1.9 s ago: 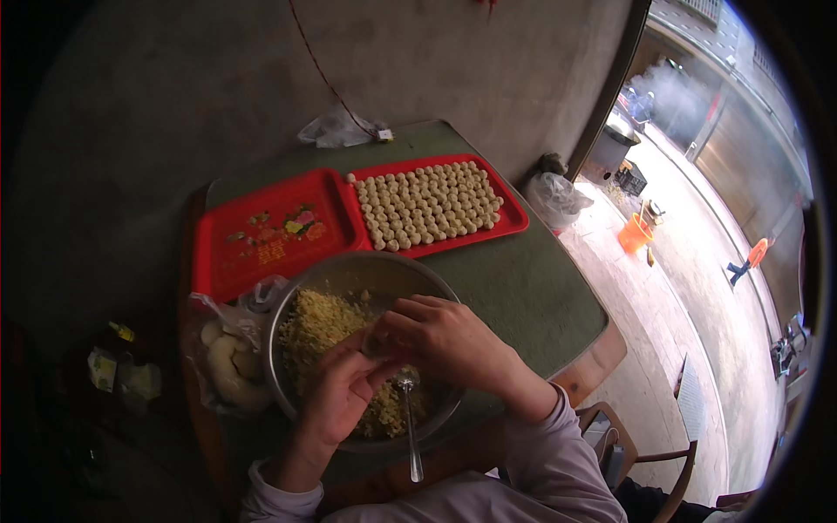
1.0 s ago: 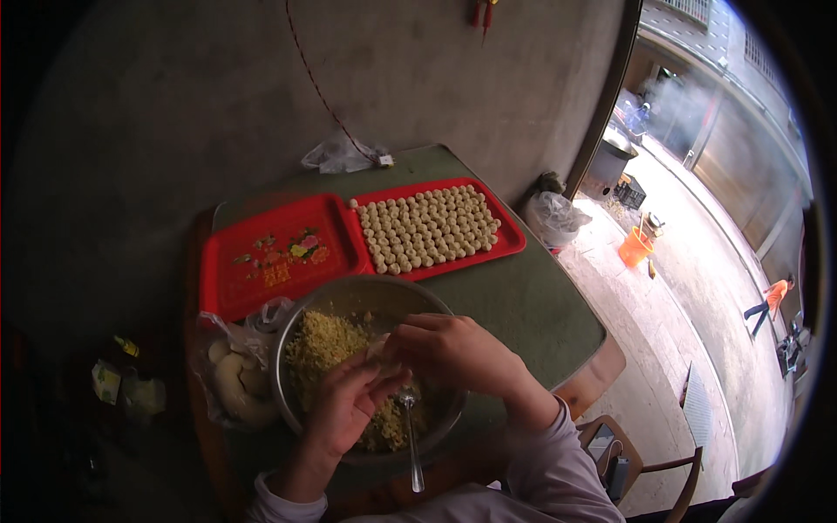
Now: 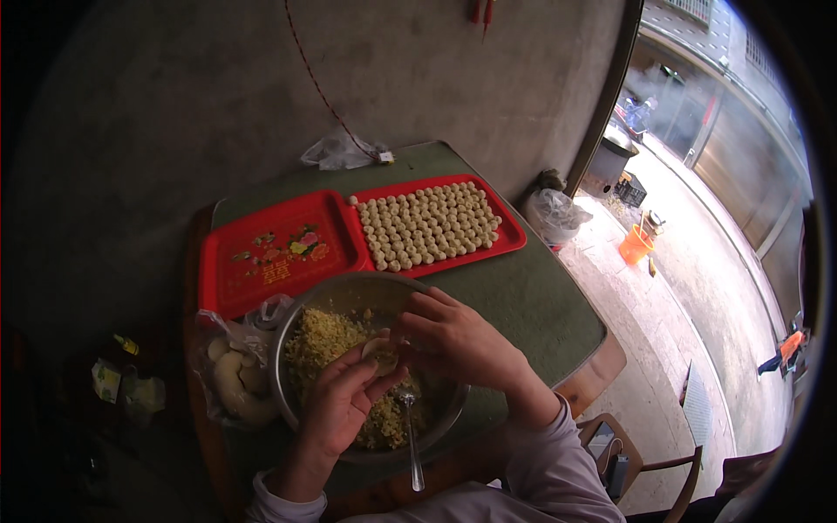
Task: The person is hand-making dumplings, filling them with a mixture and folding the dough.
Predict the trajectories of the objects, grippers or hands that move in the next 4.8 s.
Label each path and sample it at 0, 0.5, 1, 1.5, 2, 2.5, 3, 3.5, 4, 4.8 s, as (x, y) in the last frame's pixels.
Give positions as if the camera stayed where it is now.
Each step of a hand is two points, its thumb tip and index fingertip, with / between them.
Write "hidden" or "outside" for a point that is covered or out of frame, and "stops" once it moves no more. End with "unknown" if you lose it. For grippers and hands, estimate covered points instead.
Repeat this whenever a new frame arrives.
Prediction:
small pale dough dumpling with filling: (381, 356) (382, 355) (382, 354) (377, 352) (369, 354) (379, 368) (378, 388) (375, 382) (380, 385) (379, 388)
right hand: (406, 349)/(404, 336) (403, 350)/(399, 340) (404, 351)/(404, 340) (403, 345)/(400, 331) (400, 366)/(393, 355) (410, 392)/(401, 386) (412, 363)/(409, 352) (393, 375)/(395, 365) (391, 386)/(392, 377) (392, 386)/(395, 380)

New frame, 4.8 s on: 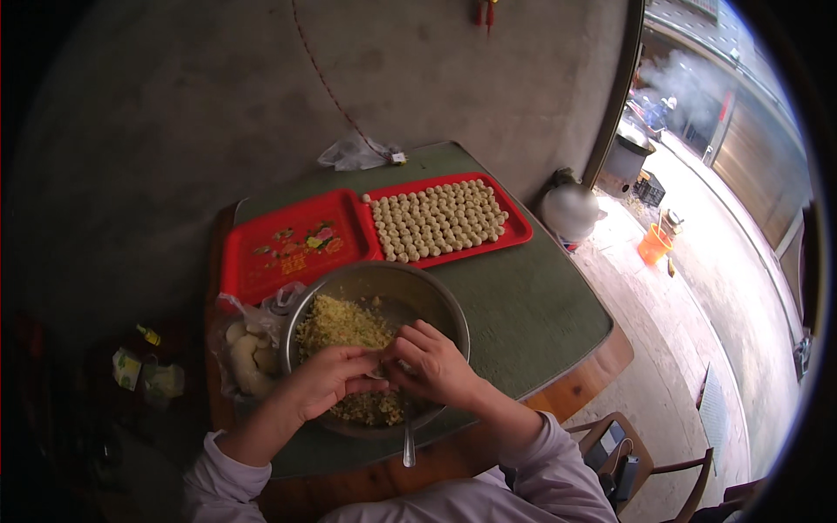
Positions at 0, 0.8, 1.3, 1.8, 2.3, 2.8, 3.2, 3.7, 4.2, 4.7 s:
small pale dough dumpling with filling: (381, 367) (381, 366) (389, 359) stops
left hand: (376, 362)/(391, 360) (374, 361)/(386, 366) (371, 357)/(384, 351) (367, 351)/(382, 345) (373, 357)/(383, 355) (372, 353)/(389, 344) (371, 354)/(387, 348) (379, 357)/(389, 358) (376, 356)/(391, 346) (374, 355)/(388, 348)

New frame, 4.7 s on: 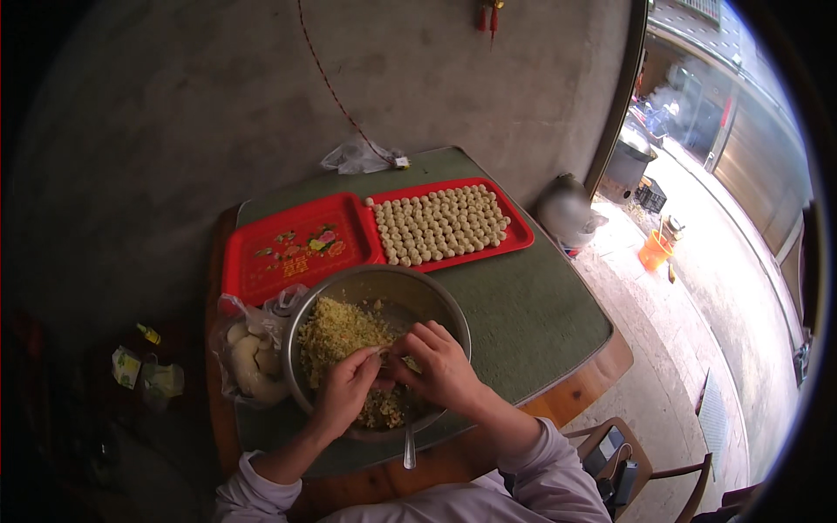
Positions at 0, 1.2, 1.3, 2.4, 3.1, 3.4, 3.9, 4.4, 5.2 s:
small pale dough dumpling with filling: (388, 360) (407, 366) (404, 366) (391, 360) stops
left hand: (374, 357)/(388, 351) (361, 348)/(364, 344) (357, 348)/(361, 344) (378, 359)/(386, 351) (374, 361)/(378, 353) (367, 355)/(366, 343) (383, 372)/(375, 351) stops

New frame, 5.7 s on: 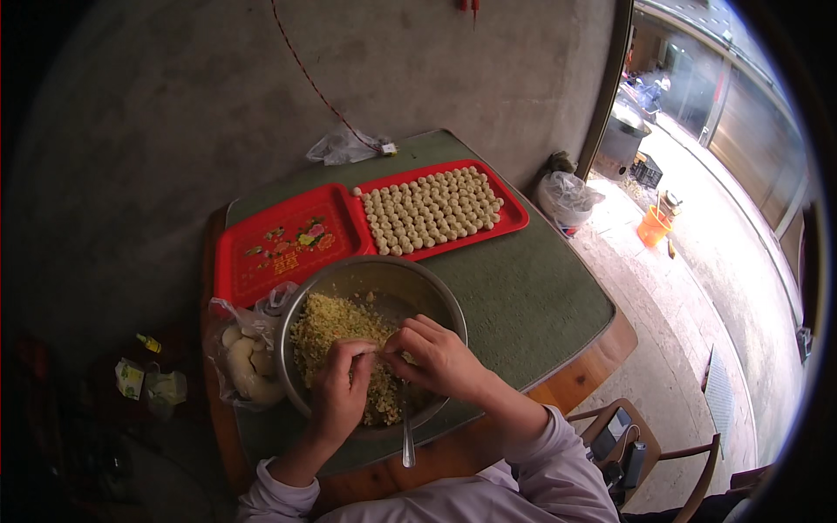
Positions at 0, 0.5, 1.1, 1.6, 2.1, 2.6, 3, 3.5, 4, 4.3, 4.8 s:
small pale dough dumpling with filling: (385, 353) (379, 342) (358, 326) (359, 332) (358, 325) (354, 330) (354, 326) (358, 321) (354, 315) (354, 319) (359, 323)
left hand: (370, 357)/(369, 349) (371, 353)/(369, 338) (344, 327)/(348, 316) (348, 335)/(357, 325) (352, 336)/(348, 318) (335, 328)/(333, 319) (345, 333)/(340, 323) (334, 328)/(330, 321) (349, 332)/(338, 311) (347, 331)/(344, 310) (349, 330)/(355, 313)
right hand: (395, 360)/(398, 349) (391, 343)/(393, 334) (376, 325)/(369, 313) (374, 332)/(365, 316) (368, 329)/(373, 315) (366, 331)/(371, 317) (365, 329)/(371, 316) (370, 320)/(373, 309) (368, 314)/(373, 305) (368, 321)/(370, 311) (374, 328)/(371, 308)

